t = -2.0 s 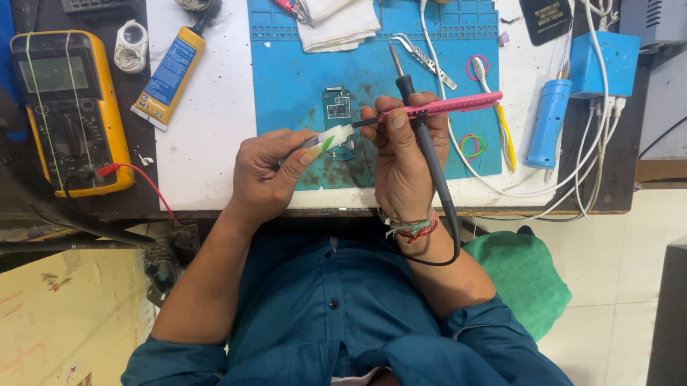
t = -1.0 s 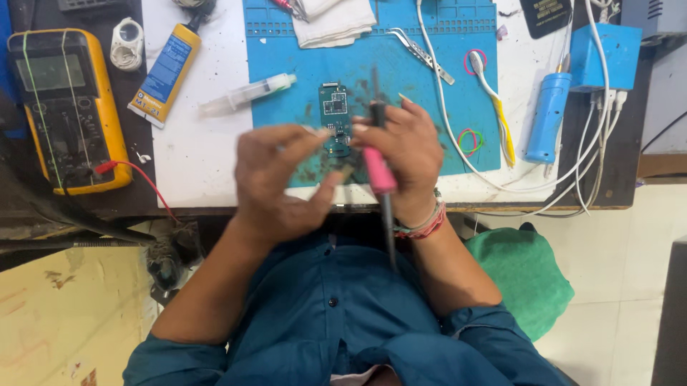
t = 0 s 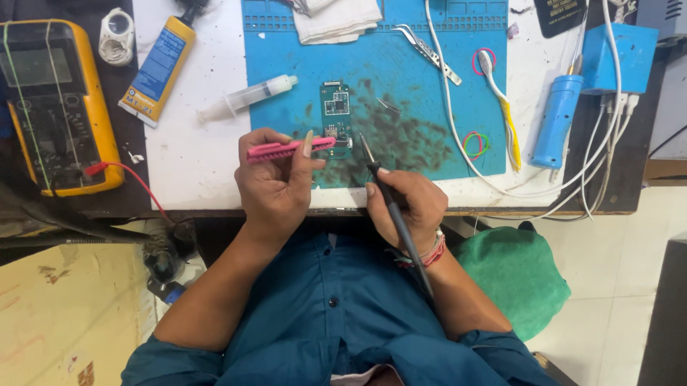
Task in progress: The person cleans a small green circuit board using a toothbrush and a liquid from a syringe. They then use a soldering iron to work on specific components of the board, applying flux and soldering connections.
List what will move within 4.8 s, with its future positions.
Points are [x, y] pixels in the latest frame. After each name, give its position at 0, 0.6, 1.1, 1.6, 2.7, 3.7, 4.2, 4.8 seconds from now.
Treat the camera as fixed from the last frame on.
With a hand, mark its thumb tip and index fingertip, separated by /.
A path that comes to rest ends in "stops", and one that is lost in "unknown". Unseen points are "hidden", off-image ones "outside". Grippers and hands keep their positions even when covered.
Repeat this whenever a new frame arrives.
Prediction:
pink-handled blade tool: [292, 149] [293, 153] [294, 153] [296, 155] [253, 88] [218, 51] stops
small green circuit board: [337, 119] [337, 119] [337, 119] [337, 119] [337, 119] [351, 112] [354, 114] [355, 119]
left hand: [310, 148]/[287, 134] [311, 152]/[288, 143] [313, 153]/[288, 144] [314, 153]/[289, 145] [256, 104]/[263, 70] [336, 168]/[343, 119] [332, 181]/[329, 156] [335, 179]/[337, 155]
right hand: [373, 184]/[384, 171] [366, 189]/[374, 180] [366, 190]/[374, 181] [367, 190]/[375, 181] [372, 189]/[379, 181] [372, 186]/[384, 178] [369, 188]/[378, 179] [369, 187]/[378, 178]

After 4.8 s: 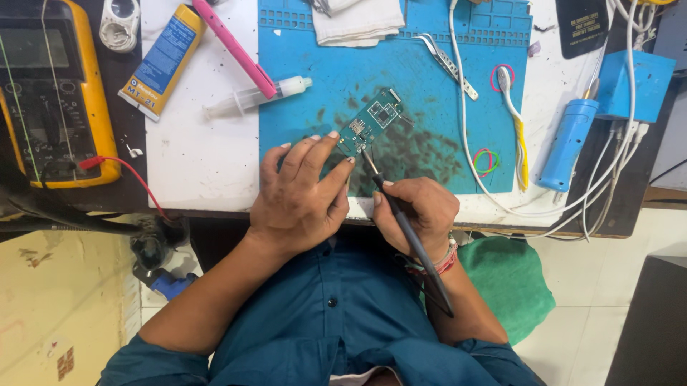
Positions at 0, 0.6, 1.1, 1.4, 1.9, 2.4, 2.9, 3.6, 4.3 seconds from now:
small green circuit board: [369, 122] [369, 121] [369, 121] [369, 121] [369, 121] [363, 112] [354, 113] stops
left hand: [344, 183]/[348, 158] [344, 184]/[347, 160] [343, 185]/[347, 160] [343, 185]/[347, 160] [344, 184]/[346, 157] [349, 153]/[342, 114] [332, 175]/[329, 145] [336, 175]/[333, 151] [336, 174]/[333, 150]
right hand: [379, 193]/[390, 185] [378, 193]/[389, 184] [378, 193]/[389, 186] [377, 194]/[387, 186] [377, 193]/[387, 186] [384, 187]/[397, 179] [374, 190]/[386, 178] [364, 190]/[376, 177] [362, 192]/[374, 179]

